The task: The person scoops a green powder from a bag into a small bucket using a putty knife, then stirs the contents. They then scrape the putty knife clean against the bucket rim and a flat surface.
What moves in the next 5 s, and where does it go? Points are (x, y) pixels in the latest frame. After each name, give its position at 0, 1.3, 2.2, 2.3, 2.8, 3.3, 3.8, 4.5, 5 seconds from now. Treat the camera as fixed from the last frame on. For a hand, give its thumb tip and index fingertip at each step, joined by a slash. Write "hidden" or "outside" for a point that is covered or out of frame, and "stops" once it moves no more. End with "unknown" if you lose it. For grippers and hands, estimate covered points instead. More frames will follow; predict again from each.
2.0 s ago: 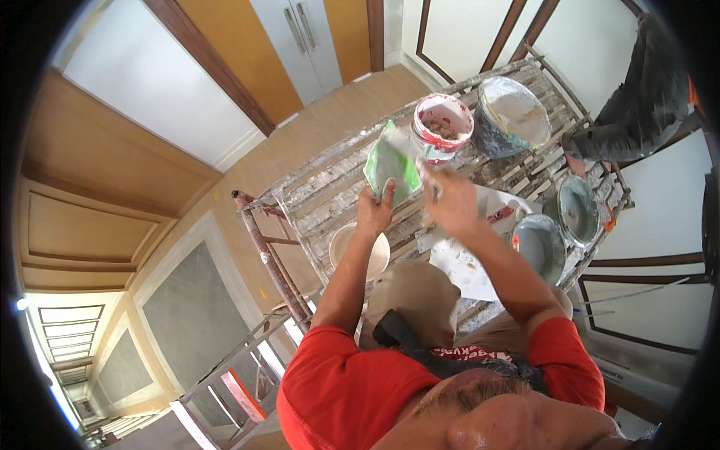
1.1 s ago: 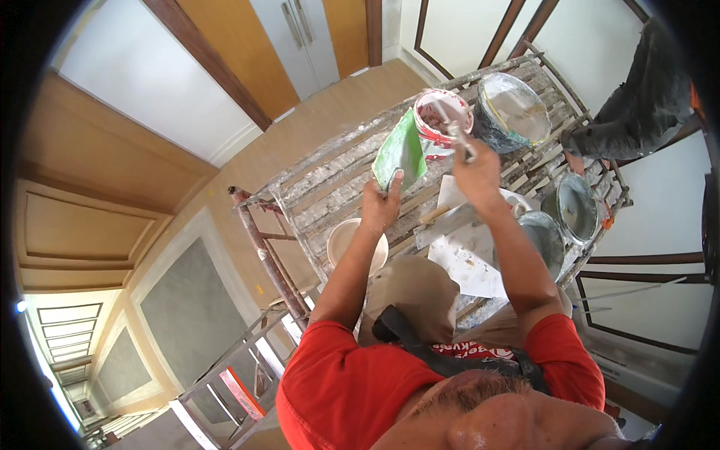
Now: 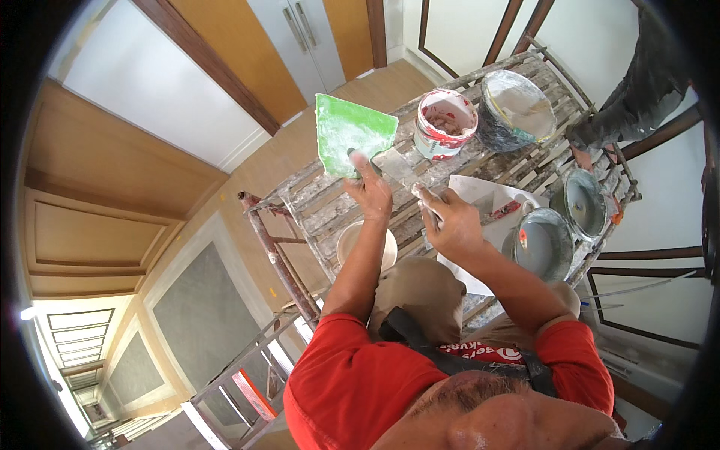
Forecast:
green plastic scraper: (352, 133) (393, 144) (362, 125) (354, 125) (355, 132) (372, 134) (380, 140) (403, 154) (395, 161)
metal putty knife: (412, 184) (465, 126) (427, 168) (419, 164) (422, 163) (436, 163) (447, 160) (447, 152) (461, 144)
left hand: (357, 155)/(364, 152) (403, 178)/(387, 146) (373, 140)/(366, 130) (368, 139)/(361, 128) (370, 146)/(363, 136) (381, 151)/(377, 140) (389, 156)/(381, 145) (408, 167)/(402, 154) (395, 170)/(391, 159)
right hand: (430, 202)/(424, 179) (436, 159)/(446, 138) (438, 190)/(436, 169) (430, 187)/(429, 165) (432, 181)/(430, 159) (445, 188)/(442, 168) (458, 182)/(454, 160) (461, 172)/(455, 152) (464, 147)/(460, 149)

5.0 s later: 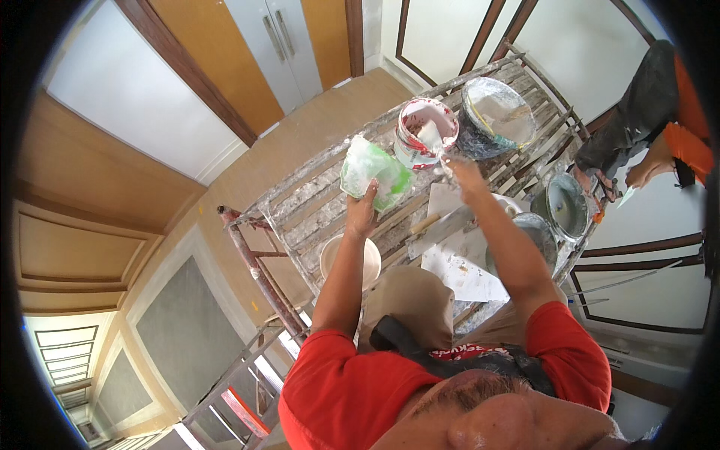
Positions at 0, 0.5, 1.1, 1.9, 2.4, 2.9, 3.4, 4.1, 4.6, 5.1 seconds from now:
green plastic scraper: (375, 172) (377, 172) (399, 157) (412, 144) (417, 159) (422, 161) (421, 160) (420, 159) (394, 154) (395, 149)
metal putty knife: (440, 153) (445, 177) (422, 167) (436, 143) (440, 152) (439, 134) (437, 137) (436, 130) (443, 147) (444, 170)
left hand: (375, 181)/(370, 170) (379, 182)/(372, 170) (401, 166)/(400, 161) (413, 154)/(412, 148) (414, 156)/(415, 147) (415, 161)/(415, 153) (416, 160)/(414, 152) (414, 157)/(411, 151) (391, 156)/(389, 151) (393, 149)/(391, 145)
right hand: (443, 156)/(439, 158) (451, 177)/(453, 190) (429, 190)/(426, 170) (441, 151)/(442, 138) (445, 164)/(442, 158) (449, 149)/(448, 146) (445, 149)/(445, 147) (447, 145)/(446, 141) (447, 152)/(446, 156) (456, 177)/(456, 178)

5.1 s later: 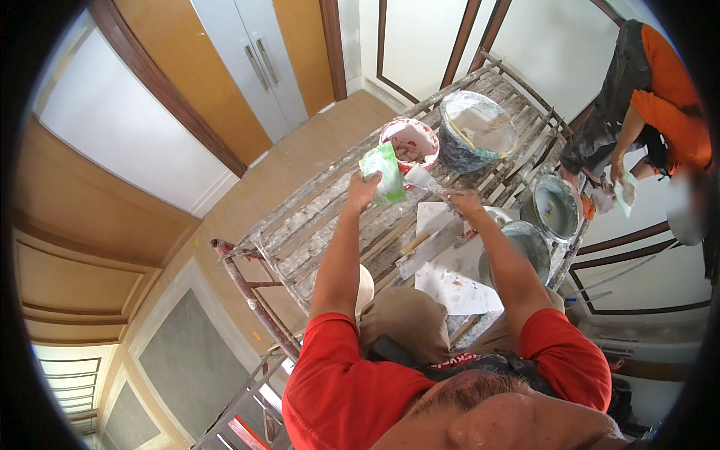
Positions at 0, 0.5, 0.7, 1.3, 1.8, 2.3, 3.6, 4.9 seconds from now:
green plastic scraper: (384, 172) (389, 165) (393, 156) (384, 159) (370, 152) (379, 153) (384, 153) (383, 147)
metal putty knife: (433, 188) (442, 167) (419, 171) (444, 162) (425, 191) (404, 172) (410, 180) (426, 159)
left hand: (381, 172)/(379, 168) (387, 177)/(382, 176) (384, 167)/(377, 170) (380, 168)/(373, 167) (365, 159)/(364, 151) (380, 160)/(380, 156) (383, 163)/(385, 159) (375, 152)/(378, 149)
right hand: (446, 194)/(446, 195) (457, 187)/(459, 171) (437, 188)/(432, 167) (445, 176)/(450, 160) (434, 211)/(433, 193) (415, 186)/(415, 169) (419, 190)/(420, 178) (428, 179)/(429, 169)

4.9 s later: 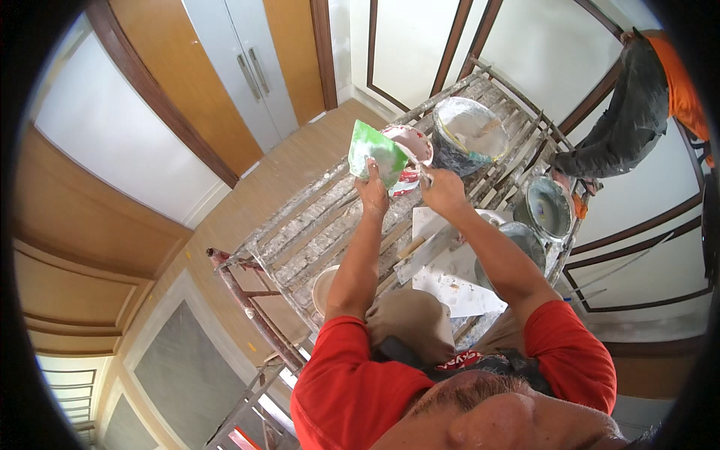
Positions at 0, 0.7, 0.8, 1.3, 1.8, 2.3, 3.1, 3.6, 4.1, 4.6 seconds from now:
green plastic scraper: (375, 154) (371, 145) (366, 146) (371, 147) (369, 150) (379, 148) (386, 145) (382, 146) (387, 143) (394, 150)
metal putty knife: (417, 165) (415, 168) (405, 191) (408, 191) (403, 194) (408, 186) (411, 173) (406, 174) (414, 166) (419, 167)
left hand: (368, 160)/(370, 157) (367, 155)/(367, 152) (363, 154)/(365, 150) (367, 157)/(368, 154) (361, 159)/(368, 156) (370, 154)/(375, 154) (373, 153)/(387, 154) (367, 154)/(382, 159) (374, 152)/(390, 160) (395, 169)/(395, 160)
right hand: (420, 185)/(421, 175) (420, 195)/(419, 185) (417, 199)/(416, 189) (419, 204)/(417, 187) (414, 204)/(410, 186) (417, 193)/(414, 178) (420, 188)/(417, 173) (417, 188)/(413, 175) (418, 182)/(412, 167) (424, 183)/(419, 169)

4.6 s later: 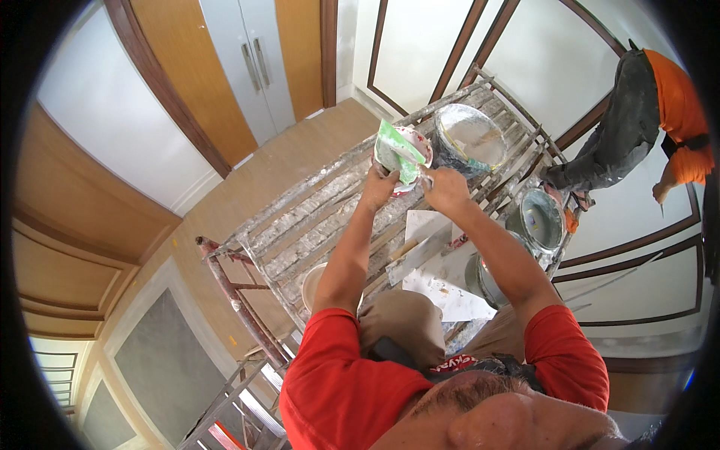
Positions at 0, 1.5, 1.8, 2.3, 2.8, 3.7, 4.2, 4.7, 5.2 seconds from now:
green plastic scraper: (397, 151) (397, 155) (397, 155) (395, 147) (382, 141) (382, 136) (386, 143) (375, 154) (356, 171)
metal putty knife: (422, 170) (419, 162) (420, 160) (420, 176) (411, 183) (416, 170) (422, 160) (420, 168) (425, 176)
left hand: (397, 170)/(397, 161) (394, 177)/(395, 169) (393, 175)/(393, 167) (396, 174)/(397, 166) (380, 154)/(386, 151) (379, 151)/(385, 148) (381, 158)/(386, 152) (369, 168)/(371, 160) (357, 185)/(352, 175)
right hand: (426, 185)/(421, 171) (416, 175)/(416, 162) (415, 178)/(415, 167) (419, 189)/(420, 178) (421, 194)/(420, 182) (420, 191)/(418, 177) (426, 178)/(426, 167) (424, 182)/(425, 171) (428, 185)/(426, 189)

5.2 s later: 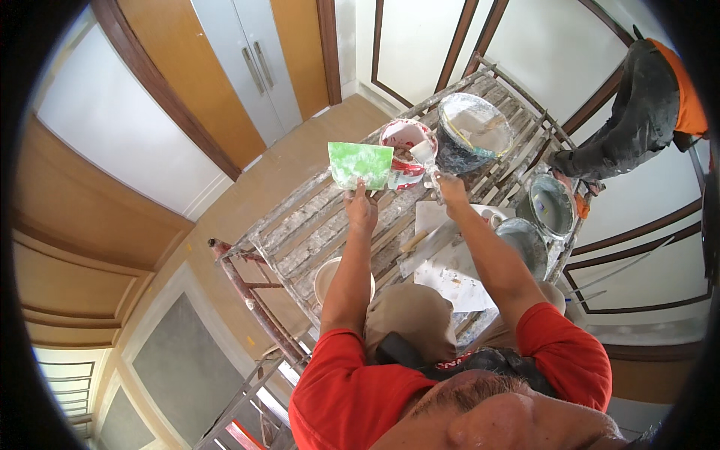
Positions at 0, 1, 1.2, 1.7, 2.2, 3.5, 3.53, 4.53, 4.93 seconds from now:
green plastic scraper: (360, 164) (374, 120) (371, 122) (373, 123) (379, 119) (374, 124) (373, 124) (369, 118) (361, 136)
metal putty knife: (430, 165) (432, 185) (432, 201) (425, 193) (424, 165) (423, 193) (422, 194) (423, 180) (425, 177)
left hand: (362, 179)/(357, 168) (366, 129)/(374, 131) (361, 130)/(368, 133) (363, 130)/(371, 131) (366, 126)/(373, 128) (365, 131)/(372, 135) (364, 131)/(371, 135) (363, 126)/(370, 125) (370, 155)/(367, 147)
right hand: (434, 174)/(432, 179) (435, 197)/(441, 190) (436, 209)/(441, 203) (430, 204)/(435, 200) (421, 180)/(425, 173) (430, 210)/(426, 193) (430, 212)/(427, 196) (426, 191)/(423, 197) (431, 199)/(431, 179)

